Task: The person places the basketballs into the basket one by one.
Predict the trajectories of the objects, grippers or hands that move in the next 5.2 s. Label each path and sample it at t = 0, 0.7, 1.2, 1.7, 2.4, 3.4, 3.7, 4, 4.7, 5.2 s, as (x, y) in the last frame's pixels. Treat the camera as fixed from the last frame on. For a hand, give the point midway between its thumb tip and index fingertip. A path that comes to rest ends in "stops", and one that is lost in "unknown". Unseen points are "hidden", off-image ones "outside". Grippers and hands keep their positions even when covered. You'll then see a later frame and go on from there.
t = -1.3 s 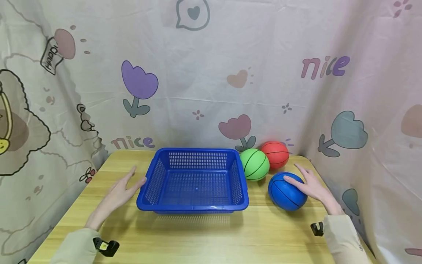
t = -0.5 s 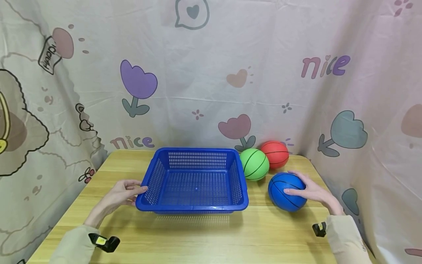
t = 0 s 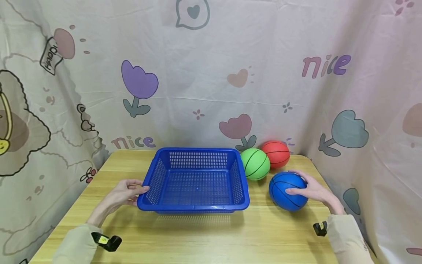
blue basketball: (288, 191) (282, 176) (270, 166) (256, 158) (228, 151) (200, 156) (191, 159) (185, 162) (179, 166) (177, 168)
right hand: (287, 181) (284, 166) (274, 156) (257, 149) (229, 142) (198, 148) (191, 150) (184, 154) (178, 159) (177, 160)

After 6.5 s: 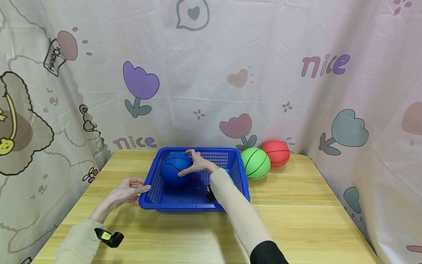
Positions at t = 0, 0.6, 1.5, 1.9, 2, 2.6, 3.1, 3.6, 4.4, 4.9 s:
right hand: (177, 164) (177, 163) (178, 163) (186, 159) (188, 160) (177, 163) (173, 161) (174, 162) (176, 162) (198, 146)

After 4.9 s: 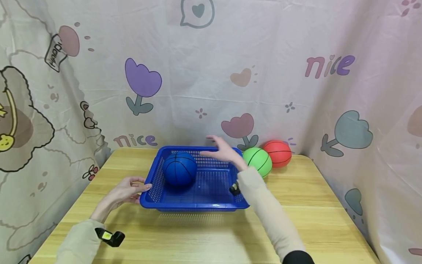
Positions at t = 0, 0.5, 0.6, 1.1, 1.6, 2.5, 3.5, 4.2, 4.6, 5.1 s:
green basketball: (258, 161) (258, 161) (258, 161) (255, 163) (259, 167) (262, 173) (265, 175) (266, 174) (267, 169) (256, 160)
right hand: (200, 145) (254, 148) (256, 150) (256, 157) (257, 159) (263, 165) (268, 168) (269, 169) (272, 166) (263, 157)

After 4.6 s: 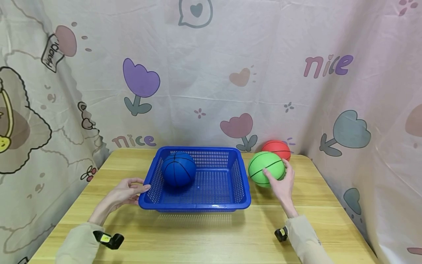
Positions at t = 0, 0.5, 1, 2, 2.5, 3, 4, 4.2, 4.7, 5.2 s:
green basketball: (266, 169) (255, 160) (229, 165) (210, 179) (208, 182) (205, 182) (203, 184) stops
right hand: (271, 166) (263, 157) (232, 161) (208, 172) (204, 174) (202, 174) (202, 178) (202, 178) (202, 180) (203, 181)

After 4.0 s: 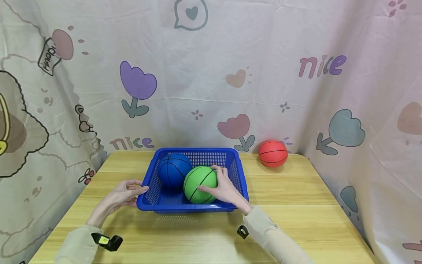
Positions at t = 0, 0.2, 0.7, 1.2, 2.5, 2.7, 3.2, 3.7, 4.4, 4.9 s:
right hand: (200, 178) (200, 178) (200, 180) (201, 182) (201, 182) (202, 182) (225, 159) (265, 151) (266, 155) (270, 155)

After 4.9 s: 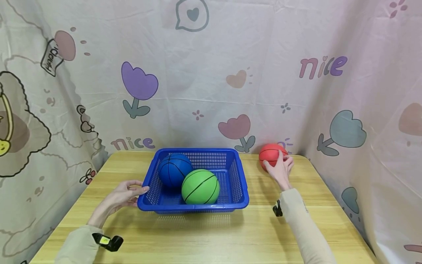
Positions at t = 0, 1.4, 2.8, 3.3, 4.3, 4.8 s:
red basketball: (273, 158) (272, 164) (262, 151) (248, 148) (228, 152) (222, 156)
right hand: (270, 156) (273, 159) (263, 147) (249, 143) (226, 148) (219, 152)

